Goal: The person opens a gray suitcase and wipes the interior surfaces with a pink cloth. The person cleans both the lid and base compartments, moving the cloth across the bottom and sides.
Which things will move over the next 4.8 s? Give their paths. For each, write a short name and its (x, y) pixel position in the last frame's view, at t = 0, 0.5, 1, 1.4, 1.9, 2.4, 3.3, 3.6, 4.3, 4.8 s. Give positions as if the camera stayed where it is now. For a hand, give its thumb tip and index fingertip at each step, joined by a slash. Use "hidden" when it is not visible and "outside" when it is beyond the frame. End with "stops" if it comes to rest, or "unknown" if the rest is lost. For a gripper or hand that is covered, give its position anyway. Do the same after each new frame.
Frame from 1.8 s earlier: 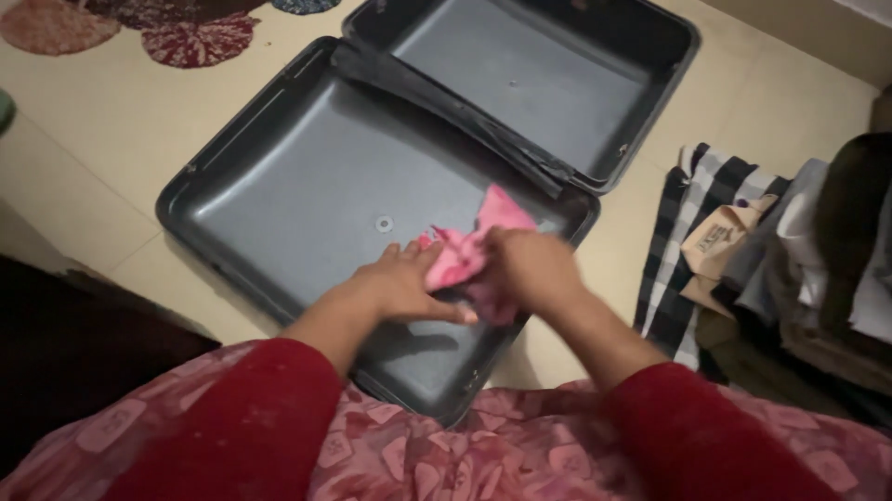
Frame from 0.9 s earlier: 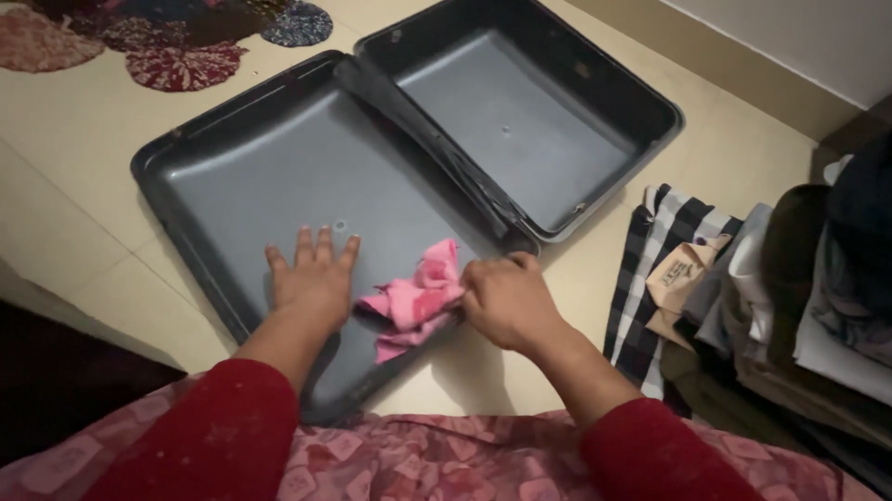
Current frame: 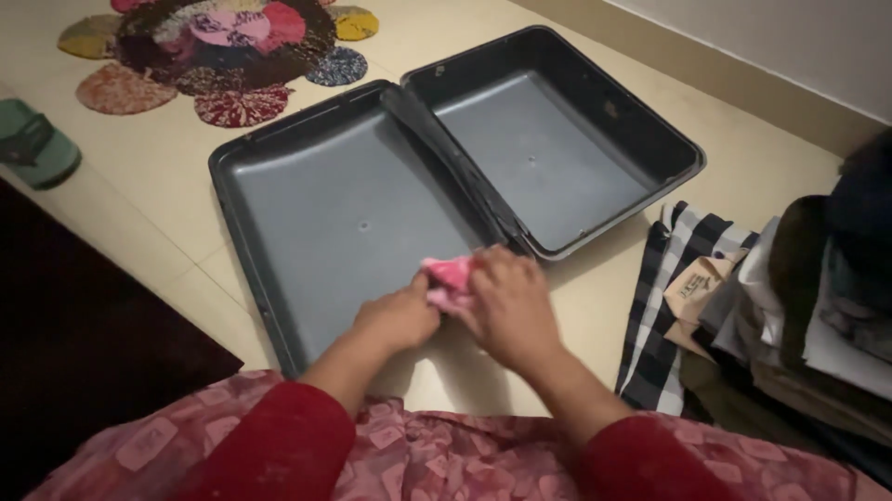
gray hard-shell suitcase: (439, 175) (432, 184) (439, 178) (439, 196) (430, 195) (412, 191) (430, 208) (431, 205) (436, 208) (461, 200)
pink cloth: (450, 281) (459, 283) (432, 283) (495, 288) (465, 295) (458, 290) (458, 304) (486, 287) (467, 293) (430, 337)
left hand: (439, 301)/(430, 268) (410, 341)/(405, 303) (408, 347)/(415, 309) (458, 375)/(440, 318) (408, 356)/(422, 313) (409, 365)/(421, 336) (412, 367)/(424, 345) (420, 360)/(428, 335) (464, 333)/(458, 293) (430, 290)/(430, 308)
right hand: (462, 301)/(474, 277) (479, 304)/(484, 282) (440, 340)/(419, 332) (505, 304)/(508, 287) (441, 351)/(436, 342) (429, 349)/(417, 336) (436, 357)/(425, 332) (486, 311)/(480, 298) (479, 316)/(471, 285) (455, 354)/(472, 290)

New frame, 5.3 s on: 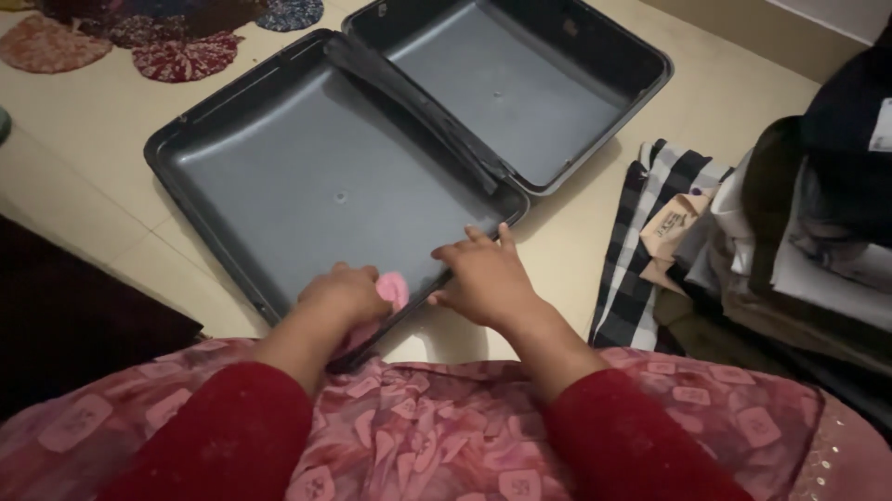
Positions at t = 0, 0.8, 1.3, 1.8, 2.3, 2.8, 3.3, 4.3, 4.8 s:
gray hard-shell suitcase: (415, 125) (407, 117) (397, 126) (391, 128) (379, 127) (397, 131) (380, 140) (450, 142) (469, 145)
pink cloth: (386, 296) (393, 289) (294, 269) (376, 298) (438, 218) (438, 268) (453, 213) (386, 223) (495, 193)
left hand: (386, 304)/(374, 283) (390, 297)/(390, 284) (327, 304)/(310, 268) (381, 292)/(394, 287) (411, 219)/(424, 223) (403, 300)/(411, 267) (328, 279)/(340, 236) (373, 269)/(342, 187) (406, 247)/(330, 194)
right hand: (435, 303)/(437, 254) (421, 297)/(427, 263) (421, 305)/(425, 272) (419, 306)/(422, 268) (460, 219)/(461, 182) (465, 267)/(451, 249) (515, 208)/(526, 178) (407, 241)/(423, 217) (481, 206)/(493, 181)

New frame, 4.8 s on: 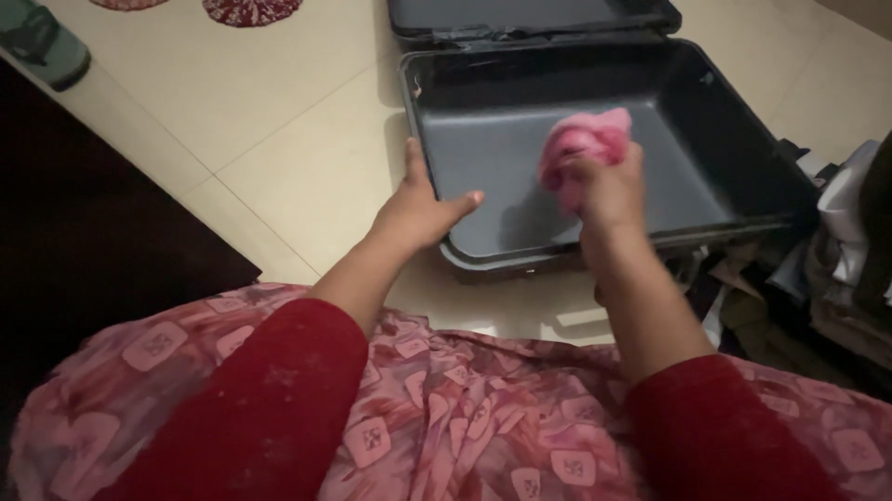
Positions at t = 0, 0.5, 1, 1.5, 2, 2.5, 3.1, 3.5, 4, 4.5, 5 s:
gray hard-shell suitcase: (557, 97) (553, 105) (521, 103) (538, 104) (535, 102) (542, 111) (537, 101) (537, 109) (543, 115) stops
pink cloth: (583, 150) (452, 223) (412, 231) (410, 221) (551, 248) (478, 231) (452, 239) (448, 251) (586, 231) (432, 242) (561, 188)
left hand: (477, 199)/(402, 137) (423, 224)/(372, 146) (404, 223)/(350, 152) (363, 212)/(341, 159) (378, 227)/(367, 205) (376, 224)/(354, 203) (382, 224)/(347, 139) (370, 209)/(351, 153) (382, 210)/(361, 160) (390, 208)/(362, 163) (383, 214)/(377, 144)
right hand: (568, 162)/(580, 137) (443, 245)/(458, 223) (428, 259)/(438, 258) (413, 268)/(427, 254) (591, 256)/(600, 246) (517, 251)/(508, 241) (496, 279)/(486, 278) (495, 300)/(466, 280) (570, 251)/(573, 244) (472, 291)/(457, 281) (555, 253)/(571, 239)

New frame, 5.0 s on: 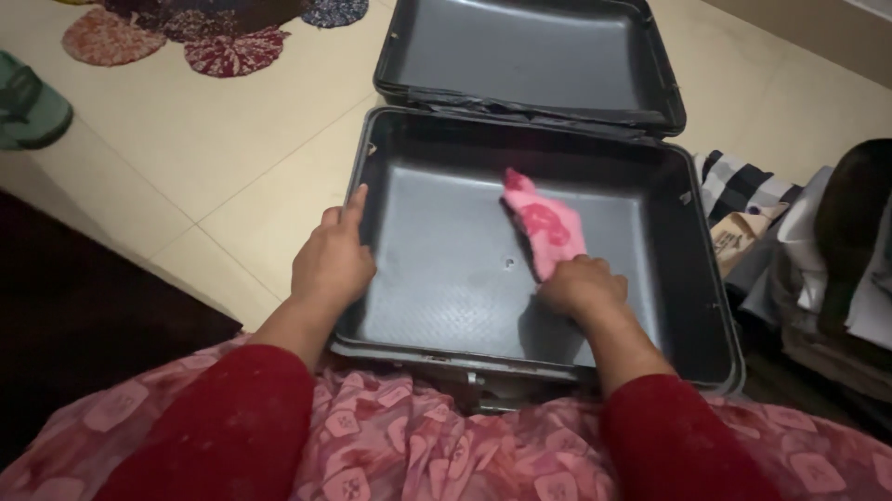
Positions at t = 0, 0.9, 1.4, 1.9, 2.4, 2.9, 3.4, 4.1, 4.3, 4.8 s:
pink cloth: (545, 225) (394, 222) (573, 203) (427, 248) (460, 229) (450, 225) (413, 228) (382, 251) (405, 238) (415, 226)
left hand: (361, 253)/(356, 183) (353, 262)/(330, 199) (359, 238)/(311, 176) (371, 227)/(346, 178) (443, 251)/(446, 227) (439, 291)/(439, 247) (411, 282)/(407, 274) (411, 306)/(399, 311) (416, 303)/(419, 296) (413, 289)/(419, 251)
right hand: (539, 293)/(557, 278) (406, 284)/(398, 262) (539, 292)/(561, 237) (443, 278)/(448, 236) (426, 380)/(445, 354) (420, 381)/(442, 350) (417, 381)/(435, 337) (404, 338)/(408, 332) (400, 325)/(416, 323) (419, 334)/(427, 315)

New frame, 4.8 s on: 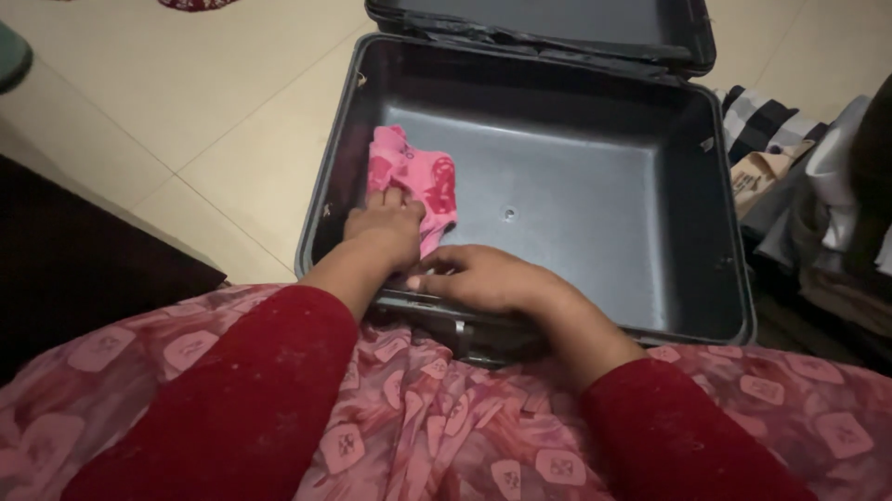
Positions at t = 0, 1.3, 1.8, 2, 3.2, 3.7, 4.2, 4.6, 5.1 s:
gray hard-shell suitcase: (527, 125) (526, 142) (513, 140) (513, 139) (534, 128) (543, 91) stops
pink cloth: (414, 185) (440, 207) (451, 190) (436, 185) (506, 163) (485, 204) (498, 235) (507, 224) (562, 219)
left hand: (411, 247)/(418, 211) (424, 270)/(446, 237) (425, 255)/(449, 241) (409, 254)/(433, 232) (489, 219)/(495, 198) (479, 254)/(483, 241) (488, 245)/(503, 237) (475, 214)/(482, 197) (537, 192)/(546, 204)
right hand: (414, 285)/(424, 272) (507, 274)/(514, 254) (489, 272)/(504, 197) (487, 277)/(504, 204) (499, 293)/(503, 233) (505, 268)/(507, 255) (524, 249)/(522, 226) (546, 232)/(552, 211) (612, 225)/(621, 207)

